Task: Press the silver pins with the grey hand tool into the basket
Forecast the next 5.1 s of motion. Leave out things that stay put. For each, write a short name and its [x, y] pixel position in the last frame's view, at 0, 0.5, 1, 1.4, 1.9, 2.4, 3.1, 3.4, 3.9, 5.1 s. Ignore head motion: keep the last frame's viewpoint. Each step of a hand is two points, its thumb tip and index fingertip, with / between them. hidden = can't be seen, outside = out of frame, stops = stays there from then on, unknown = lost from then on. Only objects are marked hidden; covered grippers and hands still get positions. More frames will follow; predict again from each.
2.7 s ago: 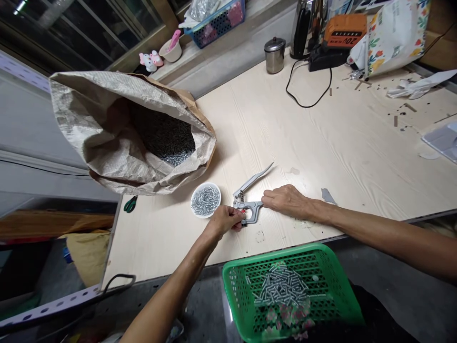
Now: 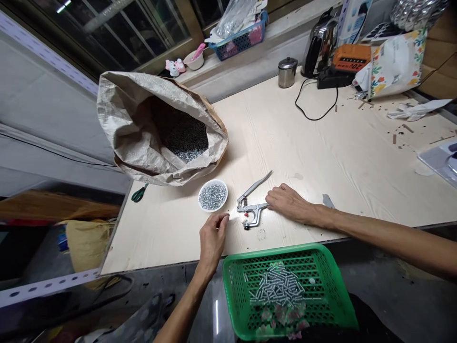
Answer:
grey metal press pliers: [253, 203] [253, 202] [252, 203] [252, 202] [252, 202] [252, 202] [252, 205] [252, 205] [253, 205] [266, 201]
small silver pin: hidden hidden hidden hidden hidden [231, 207] [244, 222] [245, 223] [246, 224] hidden
left hand: [228, 216]/[231, 218] [236, 224]/[240, 226] [217, 200]/[219, 200] [217, 197]/[217, 200] [217, 201]/[218, 201] [228, 207]/[229, 209] [246, 220]/[244, 226] [249, 223]/[245, 227] [251, 223]/[246, 229] [269, 205]/[265, 203]
right hand: [266, 205]/[270, 207] [267, 204]/[271, 205] [266, 203]/[270, 205] [266, 203]/[270, 205] [266, 203]/[270, 205] [266, 203]/[269, 207] [268, 203]/[270, 209] [266, 203]/[270, 210] [265, 216]/[255, 189] [272, 200]/[273, 201]

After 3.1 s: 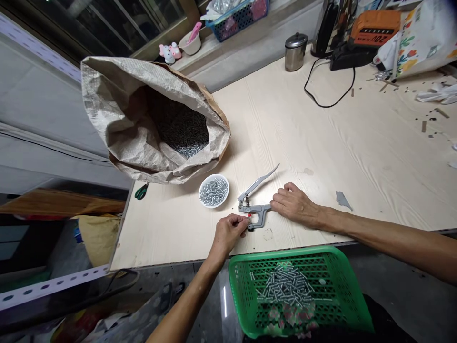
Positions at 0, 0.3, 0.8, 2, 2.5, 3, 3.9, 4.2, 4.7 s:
grey metal press pliers: [257, 203] [257, 203] [258, 203] [273, 198] [258, 207] [256, 203] [257, 197] stops
left hand: [252, 219]/[249, 224] [254, 222]/[250, 226] [257, 222]/[251, 227] [276, 202]/[271, 200] [246, 206]/[245, 200] [237, 223]/[239, 227] [225, 220]/[228, 217] [214, 194]/[218, 191] [217, 191]/[220, 192]
right hand: [274, 200]/[277, 206] [273, 201]/[277, 207] [272, 214]/[260, 186] [279, 197]/[280, 198] [275, 210]/[272, 203] [272, 202]/[275, 204] [273, 196]/[274, 198] stops

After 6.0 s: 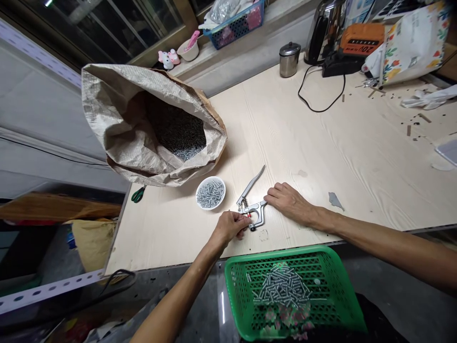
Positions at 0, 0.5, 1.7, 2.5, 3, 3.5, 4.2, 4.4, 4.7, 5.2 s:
grey metal press pliers: [254, 202] [257, 202] [261, 207] [264, 207] [264, 209] [264, 208] [263, 210] [263, 209] [265, 209] [277, 203]
small silver pin: [250, 220] [252, 224] [256, 227] [260, 230] [260, 229] [259, 229] [258, 230] [259, 231] [260, 232] hidden
left hand: [256, 219]/[246, 228] [258, 223]/[247, 230] [254, 227]/[255, 225] [257, 231]/[259, 229] [262, 227]/[258, 237] [261, 227]/[256, 237] [263, 229]/[256, 237] [264, 229]/[257, 237] [262, 227]/[256, 228] [280, 212]/[276, 202]
right hand: [268, 200]/[270, 203] [266, 194]/[261, 194] [262, 190]/[261, 190] [262, 191]/[260, 188] [278, 207]/[280, 213] [282, 208]/[280, 213] [282, 217]/[263, 186] [283, 214]/[264, 187] [282, 212]/[276, 198] [285, 210]/[283, 201]

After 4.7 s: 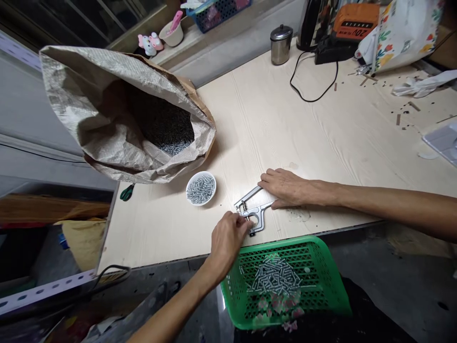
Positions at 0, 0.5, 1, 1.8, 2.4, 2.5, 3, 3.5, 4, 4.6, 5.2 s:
grey metal press pliers: [256, 203] [268, 197] [259, 199] [248, 207] [243, 198] stops
left hand: [253, 220]/[247, 222] [271, 206]/[267, 196] [269, 210]/[273, 196] [238, 218]/[232, 224] [211, 216]/[213, 216] [196, 199]/[200, 197] [195, 187]/[200, 189] [226, 212]/[226, 213] [230, 214]/[230, 215] [231, 216]/[230, 220] [235, 223]/[237, 225]
right hand: [273, 205]/[266, 192] [276, 203]/[274, 194] [274, 199]/[272, 192] [267, 180]/[262, 184] [264, 172]/[260, 181] [264, 172]/[260, 181] [264, 172]/[259, 179] [259, 168]/[256, 174] [261, 166]/[258, 176] stops

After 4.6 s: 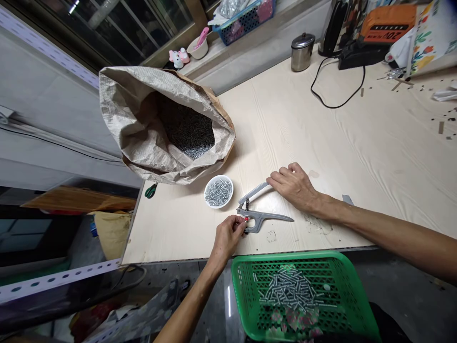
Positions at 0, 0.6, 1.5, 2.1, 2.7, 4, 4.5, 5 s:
grey metal press pliers: [258, 209] [259, 207] [258, 203] [259, 204] [260, 209] [272, 210] [263, 214] [253, 218]
left hand: [248, 221]/[246, 225] [252, 229]/[253, 230] [249, 218]/[248, 221] [250, 221]/[248, 226] [252, 222]/[249, 228] [277, 222]/[272, 208] unknown
right hand: [278, 177]/[274, 185] [281, 175]/[277, 184] [274, 171]/[273, 182] [274, 171]/[273, 183] [277, 225]/[263, 188] unknown

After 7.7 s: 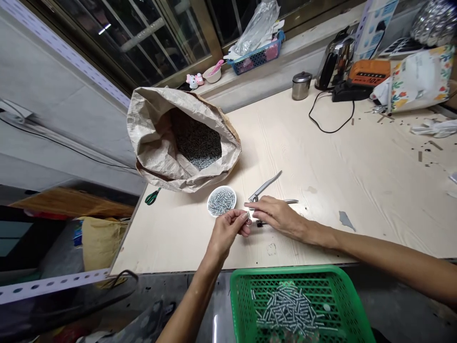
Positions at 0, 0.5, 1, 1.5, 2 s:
grey metal press pliers: [266, 194] [266, 194] [266, 194] [260, 207] [266, 203]
small silver pin: [248, 216] [230, 215] [230, 213] [243, 223] [257, 218]
left hand: [250, 213]/[248, 218] [233, 210]/[233, 215] [231, 215]/[230, 218] [246, 221]/[245, 221] [257, 215]/[256, 220]
right hand: [255, 212]/[246, 208] [232, 210]/[228, 213] [233, 212]/[232, 211] [251, 201]/[248, 203] [283, 203]/[284, 209]

